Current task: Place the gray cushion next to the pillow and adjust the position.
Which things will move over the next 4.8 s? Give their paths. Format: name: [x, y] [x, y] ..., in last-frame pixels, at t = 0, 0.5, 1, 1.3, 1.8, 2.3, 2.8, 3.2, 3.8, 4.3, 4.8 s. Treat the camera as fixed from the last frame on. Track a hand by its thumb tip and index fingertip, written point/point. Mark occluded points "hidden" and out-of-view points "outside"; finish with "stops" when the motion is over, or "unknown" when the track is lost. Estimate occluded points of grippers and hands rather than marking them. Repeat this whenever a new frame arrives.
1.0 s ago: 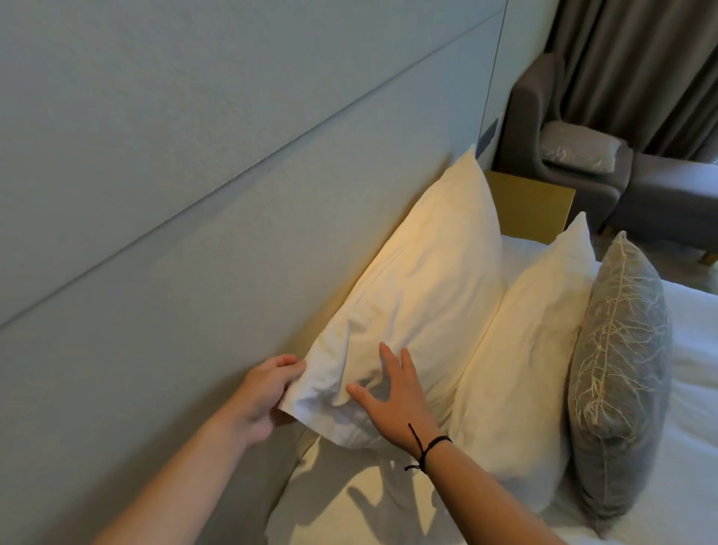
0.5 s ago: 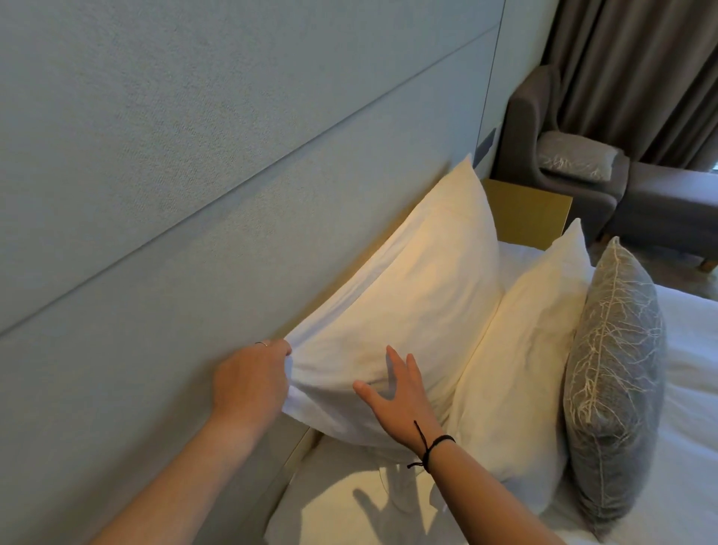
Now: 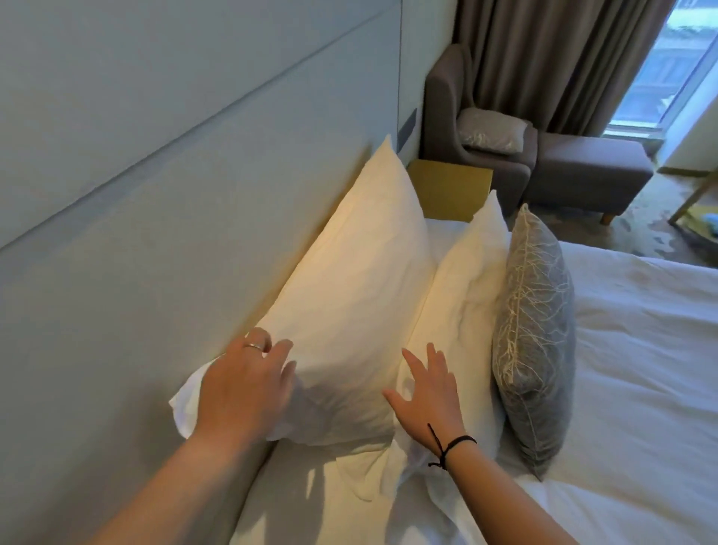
smaller white pillow: [462, 326] [462, 334] [447, 334] [447, 335] [452, 329] [443, 337] [436, 331] [435, 334] [441, 292] stops
gray cushion with branch pattern: [536, 331] [536, 331] [536, 331] [536, 331] [536, 331] [528, 310] [523, 307] [522, 316] [524, 331] [499, 325] [491, 318]
left hand: [289, 370]/[286, 353] [431, 390]/[422, 400] [372, 374]/[359, 399] [379, 406]/[358, 423] [393, 369]/[390, 355] [462, 252]/[445, 252] [454, 214]/[462, 201] [454, 218]/[458, 207] [507, 323]/[495, 306] [474, 312]/[471, 283] [483, 307]/[473, 279]
right hand: [385, 384]/[407, 345] [445, 415]/[465, 388] [411, 406]/[434, 374] [409, 405]/[431, 374] [409, 372]/[416, 358] [491, 317]/[529, 287] [507, 327]/[524, 283] [512, 349]/[526, 299] [548, 311]/[563, 308] [518, 314]/[535, 309] [510, 307]/[512, 319]

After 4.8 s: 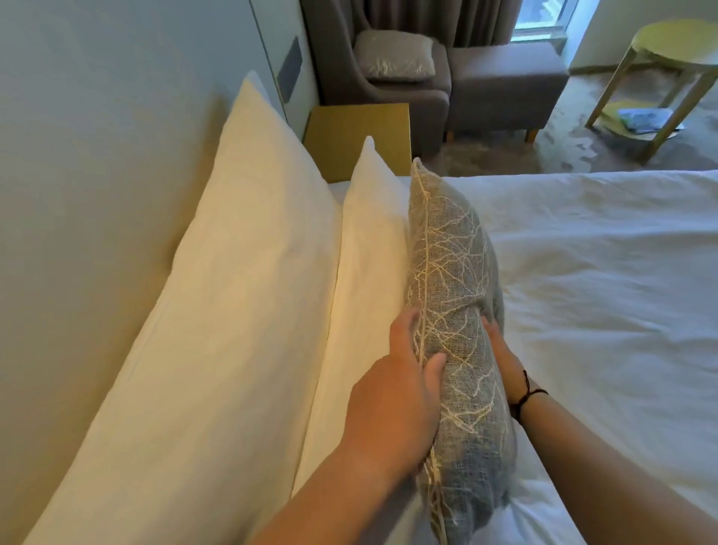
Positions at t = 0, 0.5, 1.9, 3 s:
large white pillow: [230, 326] [230, 326] [239, 340] [234, 368]
smaller white pillow: [365, 303] [369, 371] [372, 414] [372, 414]
gray cushion with branch pattern: [458, 343] [477, 357] [522, 471] outside
left hand: [446, 349]/[420, 301] outside/[296, 541] outside outside
right hand: [478, 310]/[479, 310] [484, 342]/[480, 307] [438, 479]/[458, 390] outside

